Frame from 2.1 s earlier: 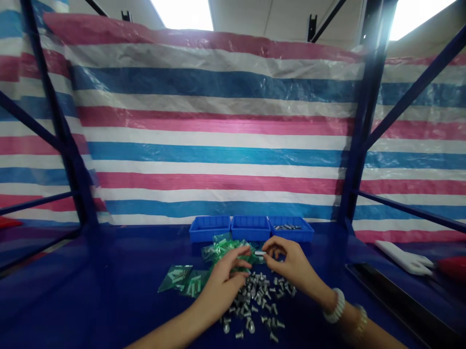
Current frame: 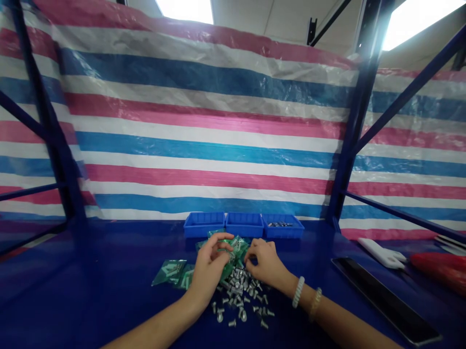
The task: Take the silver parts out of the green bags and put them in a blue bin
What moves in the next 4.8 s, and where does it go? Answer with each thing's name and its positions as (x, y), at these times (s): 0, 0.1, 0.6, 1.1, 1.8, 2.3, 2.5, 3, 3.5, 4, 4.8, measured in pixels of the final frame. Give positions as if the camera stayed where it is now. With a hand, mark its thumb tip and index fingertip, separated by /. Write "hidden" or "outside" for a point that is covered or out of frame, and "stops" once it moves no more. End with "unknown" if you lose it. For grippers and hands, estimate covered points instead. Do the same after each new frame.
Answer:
small silver screw: hidden hidden (250, 254) (248, 261) (254, 239) (273, 223) hidden hidden hidden hidden hidden
left hand: (229, 255)/(233, 240) (229, 256)/(234, 241) (229, 262)/(239, 246) (239, 290)/(252, 265) (232, 277)/(250, 243) (232, 275)/(249, 252) (232, 275)/(249, 254) (236, 278)/(249, 250) (238, 288)/(252, 255) (236, 283)/(259, 253) (233, 270)/(248, 248)
right hand: (250, 260)/(247, 266) (243, 263)/(246, 267) (251, 258)/(250, 256) (248, 264)/(246, 265) (258, 241)/(254, 237) (280, 226)/(274, 225) (265, 267)/(259, 268) (260, 257)/(256, 254) (250, 259)/(249, 257) (248, 255)/(249, 247) (263, 269)/(260, 272)

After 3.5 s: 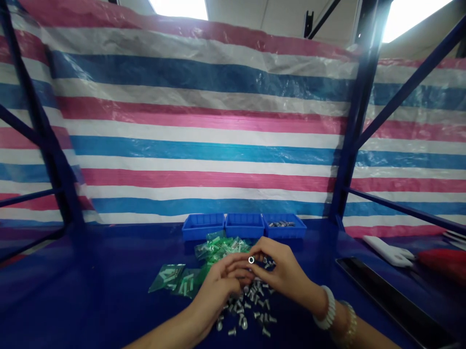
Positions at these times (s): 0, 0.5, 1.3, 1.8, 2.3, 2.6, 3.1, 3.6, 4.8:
small silver screw: (251, 260) (258, 249) hidden hidden hidden hidden hidden hidden hidden
small silver screw: hidden hidden hidden (258, 270) (251, 262) (254, 258) (255, 257) (280, 213) hidden
left hand: (238, 295)/(251, 258) (235, 289)/(258, 257) (232, 275)/(247, 251) (234, 276)/(247, 254) (242, 295)/(256, 269) (240, 291)/(252, 264) (235, 294)/(255, 260) (237, 285)/(246, 249) (235, 274)/(239, 251)
right hand: (249, 263)/(249, 261) (248, 259)/(249, 250) (264, 272)/(261, 276) (267, 273)/(260, 271) (254, 266)/(251, 264) (252, 264)/(252, 259) (250, 268)/(255, 254) (281, 218)/(279, 213) (254, 275)/(246, 278)

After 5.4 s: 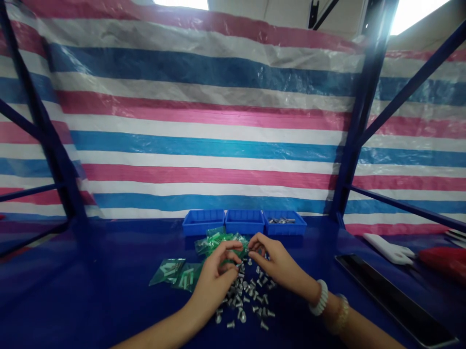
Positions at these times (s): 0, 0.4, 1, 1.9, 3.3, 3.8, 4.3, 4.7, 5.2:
small silver screw: (249, 253) (250, 258) (254, 249) (271, 221) hidden hidden hidden hidden hidden
small silver screw: hidden hidden hidden hidden hidden (249, 262) (251, 250) (251, 255) (252, 241)
left hand: (238, 270)/(243, 249) (243, 284)/(252, 259) (234, 280)/(251, 253) (227, 264)/(239, 245) (228, 263)/(237, 246) (229, 264)/(238, 247) (237, 291)/(253, 253) (233, 294)/(248, 258) (230, 292)/(252, 247)
right hand: (251, 254)/(248, 252) (244, 261)/(245, 259) (246, 258)/(249, 248) (277, 225)/(270, 223) (250, 260)/(244, 264) (252, 261)/(249, 261) (252, 253)/(250, 251) (246, 258)/(246, 256) (251, 247)/(251, 240)

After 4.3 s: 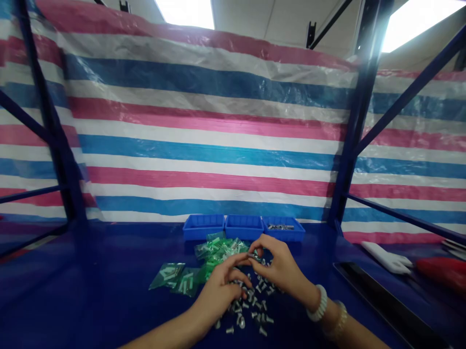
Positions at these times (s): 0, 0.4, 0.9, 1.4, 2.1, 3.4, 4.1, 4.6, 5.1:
small silver screw: (252, 255) (251, 260) (253, 246) (276, 220) hidden hidden hidden hidden hidden
small silver screw: hidden hidden hidden hidden hidden (248, 250) (274, 218) hidden hidden
left hand: (237, 296)/(253, 258) (233, 299)/(248, 263) (231, 296)/(252, 252) (229, 276)/(240, 247) (218, 250)/(222, 235) (233, 277)/(244, 248) (229, 270)/(247, 251) (227, 259)/(235, 243) (226, 258)/(234, 244)
right hand: (253, 258)/(250, 256) (246, 263)/(247, 261) (252, 251)/(251, 245) (274, 222)/(275, 219) (238, 271)/(237, 271) (247, 253)/(250, 249) (276, 221)/(268, 211) (254, 265)/(249, 268) (245, 277)/(242, 280)

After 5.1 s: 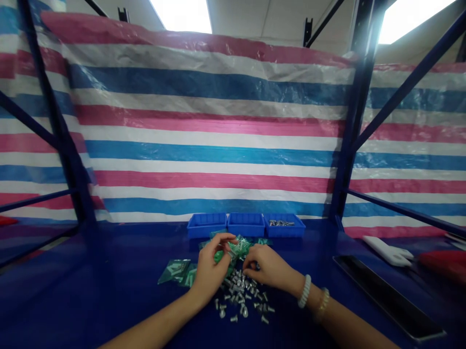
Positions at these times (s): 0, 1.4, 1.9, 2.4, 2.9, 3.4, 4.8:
small silver screw: (244, 271) (240, 258) (249, 248) hidden hidden hidden hidden
small silver screw: hidden hidden hidden hidden hidden (236, 260) (251, 256)
left hand: (228, 253)/(236, 240) (237, 275)/(248, 260) (231, 273)/(250, 253) (223, 251)/(234, 234) (222, 285)/(238, 248) (219, 259)/(231, 248) (232, 285)/(240, 243)
right hand: (247, 271)/(244, 274) (240, 263)/(242, 261) (239, 258)/(246, 249) (279, 217)/(277, 212) (247, 264)/(237, 268) (237, 262)/(237, 264) (255, 258)/(253, 258)

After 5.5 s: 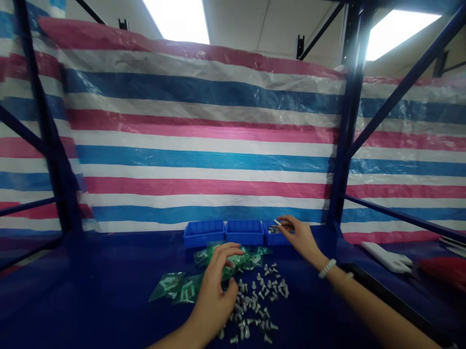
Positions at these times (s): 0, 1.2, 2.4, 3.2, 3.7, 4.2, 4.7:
small silver screw: hidden (242, 275) (260, 263) (274, 232) hidden hidden hidden
small silver screw: hidden hidden hidden hidden (242, 298) (249, 273) (253, 283)
left hand: (229, 284)/(243, 256) (238, 276)/(242, 276) (245, 282)/(262, 264) (232, 304)/(243, 306) (241, 299)/(244, 296) (246, 279)/(248, 276) (248, 300)/(259, 281)
right hand: (278, 226)/(277, 221) (253, 273)/(249, 272) (254, 269)/(260, 261) (275, 238)/(272, 235) (272, 243)/(269, 244) (251, 271)/(253, 278) (254, 288)/(251, 285)

